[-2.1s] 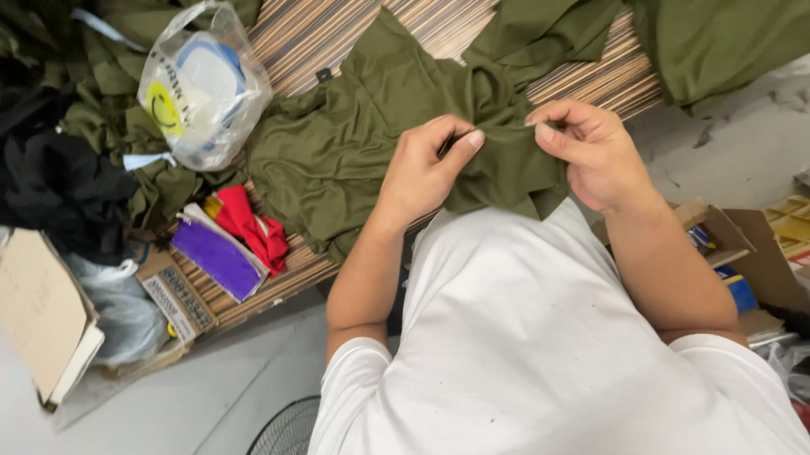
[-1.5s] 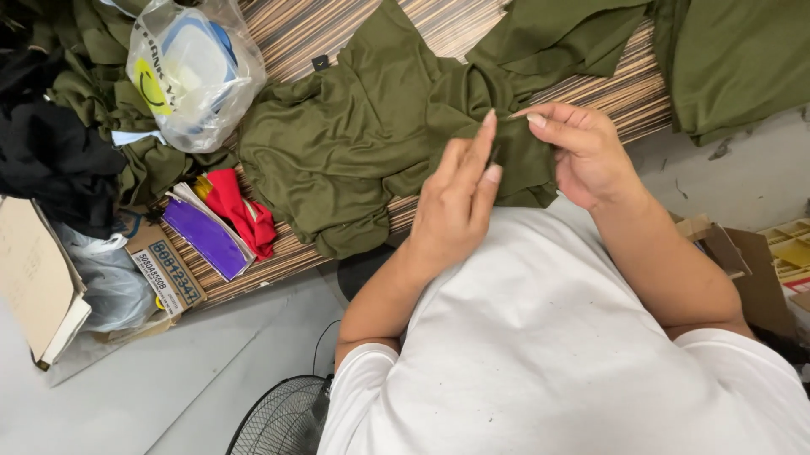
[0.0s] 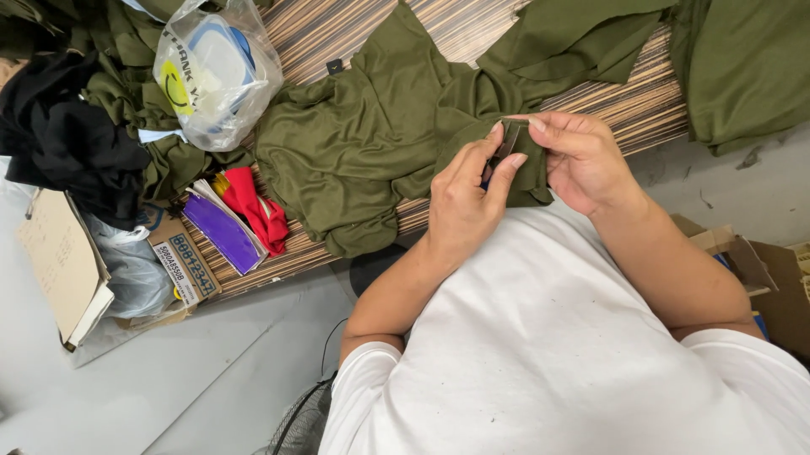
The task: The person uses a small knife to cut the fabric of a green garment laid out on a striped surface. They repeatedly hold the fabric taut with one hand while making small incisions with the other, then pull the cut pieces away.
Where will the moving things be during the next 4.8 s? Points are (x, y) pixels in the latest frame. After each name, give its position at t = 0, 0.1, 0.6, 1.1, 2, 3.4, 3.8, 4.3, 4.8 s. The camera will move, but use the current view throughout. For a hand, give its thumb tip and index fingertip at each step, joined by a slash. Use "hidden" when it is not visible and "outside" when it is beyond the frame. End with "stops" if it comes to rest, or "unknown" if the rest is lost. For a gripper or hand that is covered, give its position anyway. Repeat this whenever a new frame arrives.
small blue-handled thread snips: (499, 154) (500, 153) (497, 160) (440, 217) (458, 140) (443, 124) (454, 148) (482, 157) (476, 160)
left hand: (518, 159)/(500, 136) (520, 158)/(499, 135) (519, 160)/(500, 135) (477, 208)/(438, 186) (480, 129)/(477, 132) (470, 112)/(473, 118) (488, 141)/(485, 135) (499, 143)/(496, 138) (494, 151)/(496, 144)
right hand: (533, 126)/(514, 122) (530, 126)/(511, 122) (516, 145)/(510, 138) (521, 144)/(509, 133) (513, 149)/(503, 129) (509, 159)/(495, 144) (507, 154)/(501, 137) (510, 155)/(503, 143) (510, 143)/(502, 142)

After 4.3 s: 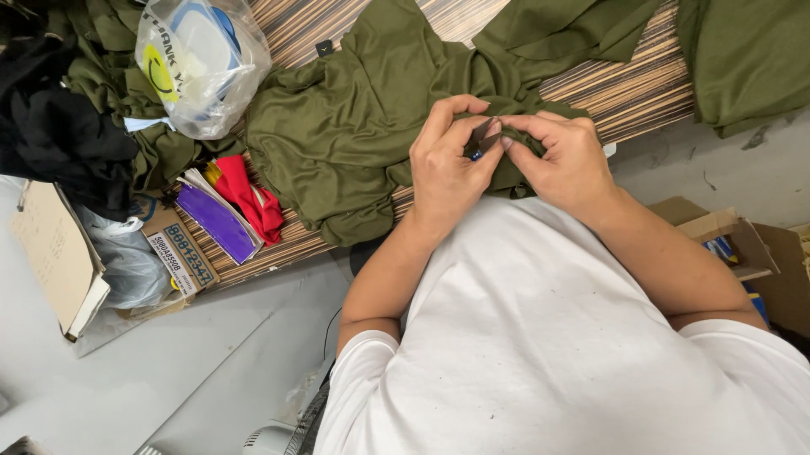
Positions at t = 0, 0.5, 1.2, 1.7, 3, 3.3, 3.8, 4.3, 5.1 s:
olive green garment: (390, 121) (392, 122) (393, 121) (396, 120) (397, 117) (379, 113) (396, 113) (396, 119) (409, 125)
small blue-handled thread snips: (478, 142) (473, 145) (469, 148) (451, 131) hidden hidden (454, 134) hidden hidden
left hand: (497, 127)/(493, 122) (491, 136)/(493, 129) (492, 134)/(495, 129) (473, 112)/(481, 110) (478, 126)/(477, 128) (424, 105)/(425, 107) (484, 136)/(468, 146) (484, 111)/(472, 79) (547, 116)/(556, 75)
right hand: (508, 140)/(501, 127) (507, 127)/(500, 126) (516, 118)/(505, 115) (510, 122)/(498, 129) (493, 141)/(492, 127) (516, 129)/(514, 110) (590, 57)/(584, 72) (636, 23)/(623, 35) (600, 52)/(587, 65)

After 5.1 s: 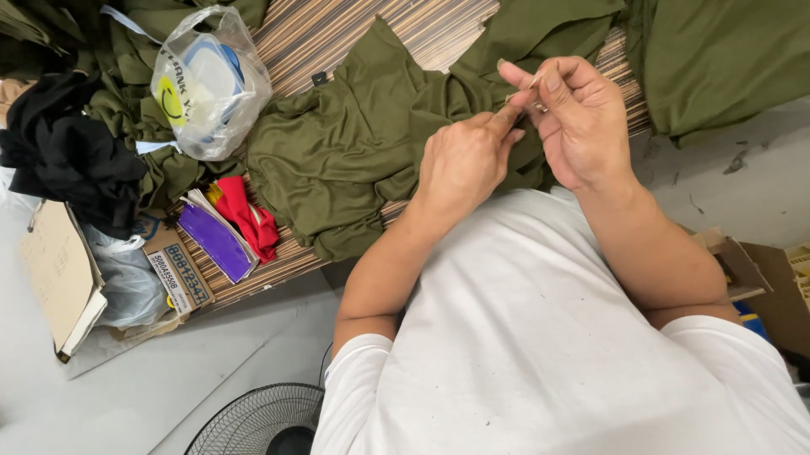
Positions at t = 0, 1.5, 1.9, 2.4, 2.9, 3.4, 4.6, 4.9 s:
olive green garment: (392, 144) (394, 133) (381, 126) (381, 128) (389, 163) (402, 144) (365, 150) (367, 149)
small blue-handled thread snips: hidden hidden (413, 171) (413, 163) (356, 170) hidden (461, 177) (424, 152)
left hand: (514, 133)/(519, 98) (362, 135)/(364, 127) (394, 172)/(427, 154) (411, 163)/(415, 157) (379, 161)/(385, 166) (380, 135)/(383, 113) (482, 175)/(480, 165) (449, 146)/(452, 152)
right hand: (547, 72)/(538, 84) (406, 250)/(386, 225) (459, 181)/(465, 139) (441, 201)/(454, 170) (532, 177)/(524, 179) (500, 151)/(492, 140) (503, 180)/(491, 165) (498, 178)/(484, 166)

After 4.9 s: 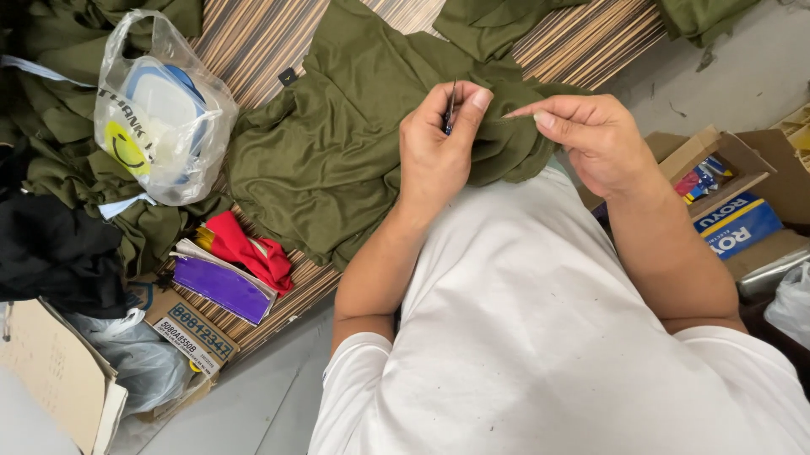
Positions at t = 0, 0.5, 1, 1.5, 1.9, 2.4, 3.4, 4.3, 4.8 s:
olive green garment: (375, 130) (374, 132) (373, 133) (379, 132) (384, 126) (397, 110) (377, 121) (364, 114) (384, 100)
small blue-handled thread snips: (451, 112) (474, 118) (468, 137) (476, 126) (459, 97) (506, 133) (477, 162) (434, 132) (415, 119)
left hand: (481, 96)/(482, 104) (503, 109)/(500, 111) (499, 114)/(503, 96) (501, 102)/(503, 100) (487, 85)/(496, 92) (521, 109)/(528, 107) (504, 144)/(515, 142) (471, 91)/(445, 43) (445, 98)/(446, 102)
right hand: (538, 120)/(514, 112) (527, 122)/(516, 112) (529, 121)/(518, 110) (525, 116)/(513, 100) (525, 95)/(508, 96) (504, 129)/(504, 107) (496, 114)/(495, 128) (548, 61)/(541, 58) (533, 93)/(539, 70)

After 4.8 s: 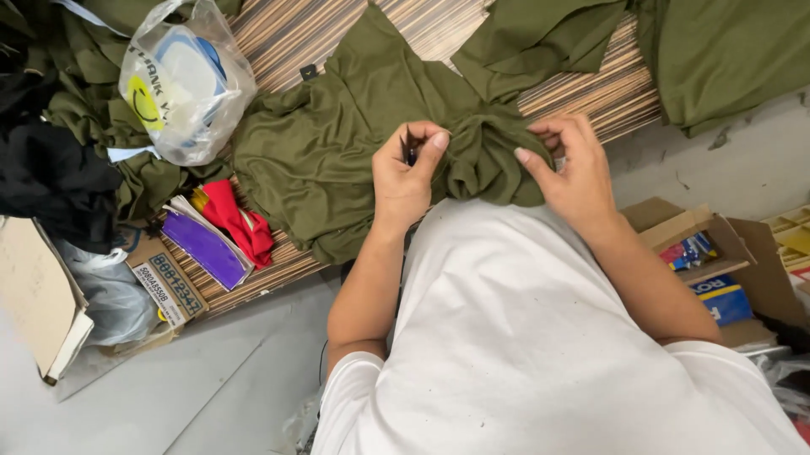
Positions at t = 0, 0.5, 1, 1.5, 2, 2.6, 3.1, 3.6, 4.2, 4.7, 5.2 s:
olive green garment: (386, 124) (404, 132) (392, 133) (381, 145) (383, 147) (380, 148) (382, 145) stops
small blue-handled thread snips: (409, 148) (364, 156) (336, 143) (458, 170) (494, 178) (494, 179) (493, 174) (489, 187) (482, 198) (468, 174) (470, 170)
left hand: (439, 137)/(440, 140) (383, 141)/(385, 147) (338, 110)/(347, 129) (464, 182)/(465, 140) (498, 196)/(487, 150) (499, 196)/(486, 152) (497, 190)/(485, 149) (504, 191)/(488, 150) (507, 201)/(493, 162) (474, 186)/(472, 152) (475, 174)/(474, 150)
right hand: (522, 149)/(533, 130) (545, 142)/(549, 128) (547, 133)/(539, 140) (524, 156)/(518, 131) (530, 157)/(512, 123) (524, 165)/(512, 126) (519, 162)/(510, 127) (503, 169)/(502, 163) (497, 175)/(497, 175) (501, 180)/(500, 158) (517, 152)/(517, 148)

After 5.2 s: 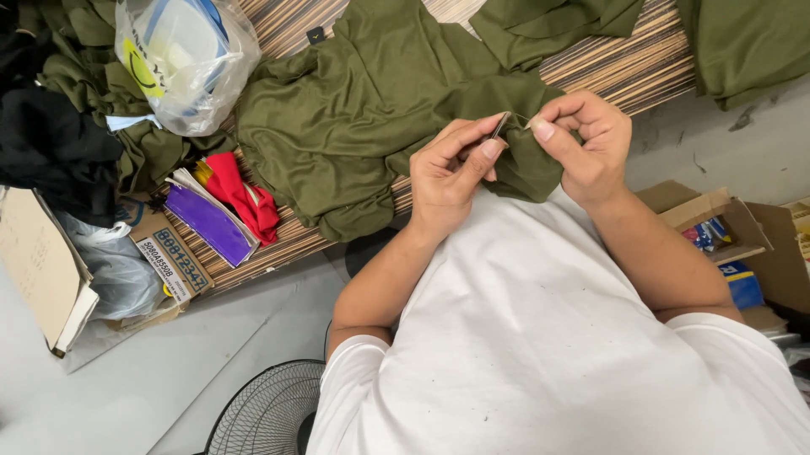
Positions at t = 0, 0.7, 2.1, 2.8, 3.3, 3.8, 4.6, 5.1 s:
olive green garment: (397, 110) (396, 108) (403, 98) (391, 105) (390, 104) (381, 106) (377, 104) (416, 91)
small blue-handled thread snips: (489, 139) (484, 122) (370, 146) hidden hidden (420, 187) (335, 173) (372, 113)
left hand: (494, 144)/(495, 117) (519, 123)/(518, 114) (408, 123)/(416, 139) (284, 242)/(304, 251) (385, 167)/(356, 140) (417, 146)/(428, 183) (334, 136)/(338, 156) (390, 86)/(412, 109)
right hand: (539, 121)/(540, 117) (530, 127)/(535, 121) (499, 129)/(497, 118) (483, 110)/(481, 100) (504, 88)/(508, 73) (491, 98)/(490, 81) (501, 142)/(505, 134) (498, 160)/(497, 132)

